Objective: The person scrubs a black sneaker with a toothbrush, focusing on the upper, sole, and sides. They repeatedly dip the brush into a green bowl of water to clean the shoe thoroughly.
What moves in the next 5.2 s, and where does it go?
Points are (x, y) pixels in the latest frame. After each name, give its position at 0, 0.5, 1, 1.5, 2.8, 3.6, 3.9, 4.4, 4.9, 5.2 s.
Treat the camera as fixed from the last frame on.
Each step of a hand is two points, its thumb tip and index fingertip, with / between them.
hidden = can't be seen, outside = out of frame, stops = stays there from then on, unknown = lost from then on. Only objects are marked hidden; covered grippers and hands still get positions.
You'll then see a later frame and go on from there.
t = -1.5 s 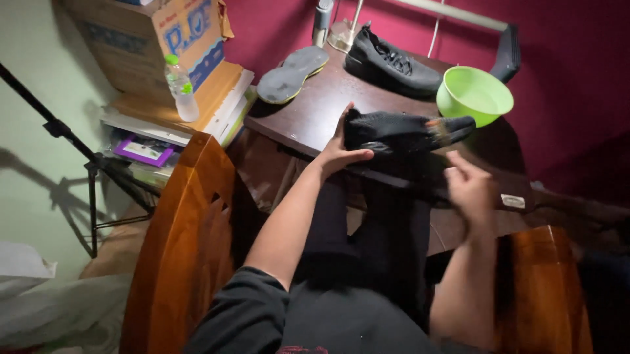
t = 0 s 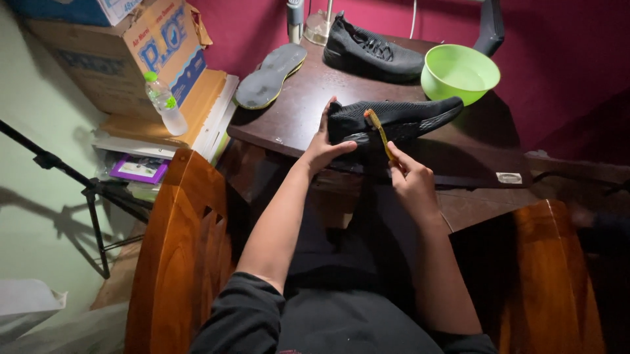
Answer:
yellow toothbrush: (383, 137) (385, 137) (387, 139) (383, 142) (415, 138) (401, 136) (377, 139) (416, 125) (424, 116) (387, 131)
right hand: (393, 164)/(389, 140) (395, 165)/(391, 141) (396, 165)/(390, 143) (393, 170)/(387, 147) (426, 166)/(421, 144) (416, 167)/(409, 142) (403, 173)/(390, 146) (433, 155)/(424, 131) (442, 144)/(433, 123) (412, 160)/(399, 134)

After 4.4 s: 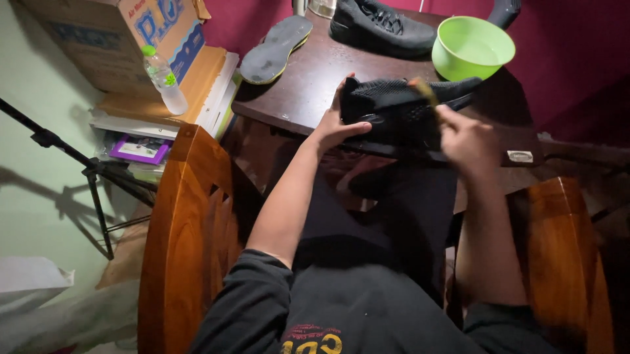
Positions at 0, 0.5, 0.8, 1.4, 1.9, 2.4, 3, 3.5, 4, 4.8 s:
yellow toothbrush: (431, 99) (439, 89) (399, 106) (433, 94) (440, 85) (443, 94) (387, 119) (388, 119) (396, 111) (395, 122)
left hand: (374, 126)/(351, 69) (371, 125)/(354, 72) (375, 126)/(355, 70) (376, 127)/(355, 69) (375, 128)/(350, 73) (380, 137)/(366, 81) (380, 133)/(365, 84) (383, 134)/(371, 82) (378, 134)/(366, 86) (377, 130)/(362, 84)
right hand: (447, 131)/(438, 105) (457, 119)/(448, 97) (425, 137)/(412, 110) (448, 123)/(439, 99) (454, 123)/(448, 95) (453, 128)/(448, 104) (406, 152)/(398, 127) (406, 147)/(397, 121) (417, 140)/(405, 115) (414, 158)/(405, 134)

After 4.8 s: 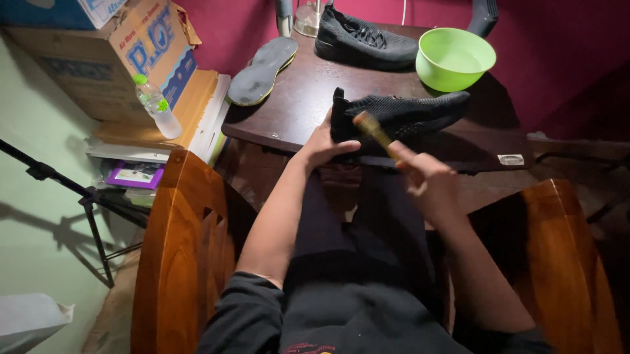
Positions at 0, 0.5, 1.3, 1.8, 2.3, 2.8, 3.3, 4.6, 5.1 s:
black sneaker: (398, 116) (392, 111) (389, 107) (386, 106) stops
yellow toothbrush: (380, 137) (372, 146) (377, 147) (436, 113) (370, 138) (379, 144) (381, 134) (373, 147) (352, 165)
left hand: (363, 145)/(345, 100) (357, 123)/(344, 103) (345, 108)/(342, 100) (346, 104)/(337, 101) (347, 105)/(338, 99) (345, 103)/(335, 100) (345, 104)/(335, 100) (342, 107)/(335, 101) (323, 109)/(313, 91)
right hand: (402, 171)/(390, 148) (385, 170)/(376, 151) (391, 167)/(382, 149) (449, 143)/(442, 123) (387, 168)/(377, 147) (398, 176)/(386, 150) (402, 174)/(390, 169) (386, 179)/(378, 153) (369, 186)/(358, 167)

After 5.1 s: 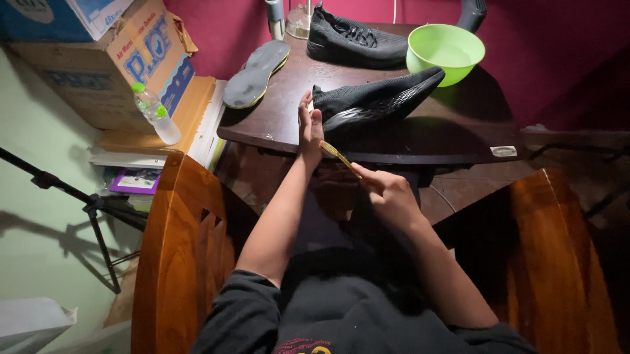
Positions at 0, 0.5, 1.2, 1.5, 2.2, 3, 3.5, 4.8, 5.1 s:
black sneaker: (374, 102) (341, 96) (315, 112) (298, 122) (305, 113) (306, 113) (305, 113) (319, 138) (320, 135)
yellow toothbrush: (345, 162) (414, 135) (387, 156) (371, 164) (363, 131) (375, 169) (368, 162) (345, 182) (339, 126)
left hand: (315, 109)/(306, 92) (341, 116)/(299, 68) (358, 152)/(355, 130) (359, 174)/(329, 161) (358, 170)/(331, 123) (357, 175)/(328, 123) (353, 179)/(321, 127) (344, 194)/(304, 168) (345, 195)/(310, 165)
right hand: (362, 183)/(351, 165) (419, 165)/(421, 146) (397, 185)/(392, 163) (379, 195)/(376, 168) (374, 156)/(367, 138) (392, 202)/(383, 180) (383, 197)/(375, 173) (361, 217)/(351, 198) (350, 148)/(343, 132)

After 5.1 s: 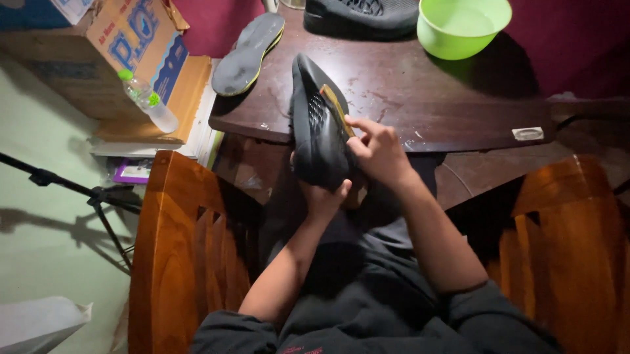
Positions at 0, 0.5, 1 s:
yellow toothbrush: (339, 113) (337, 148) (344, 172)
left hand: (348, 186)/(309, 156) (352, 181)/(299, 144) (326, 153)/(287, 142)
right hand: (352, 137)/(344, 120) (353, 180)/(339, 153) (359, 208)/(352, 183)

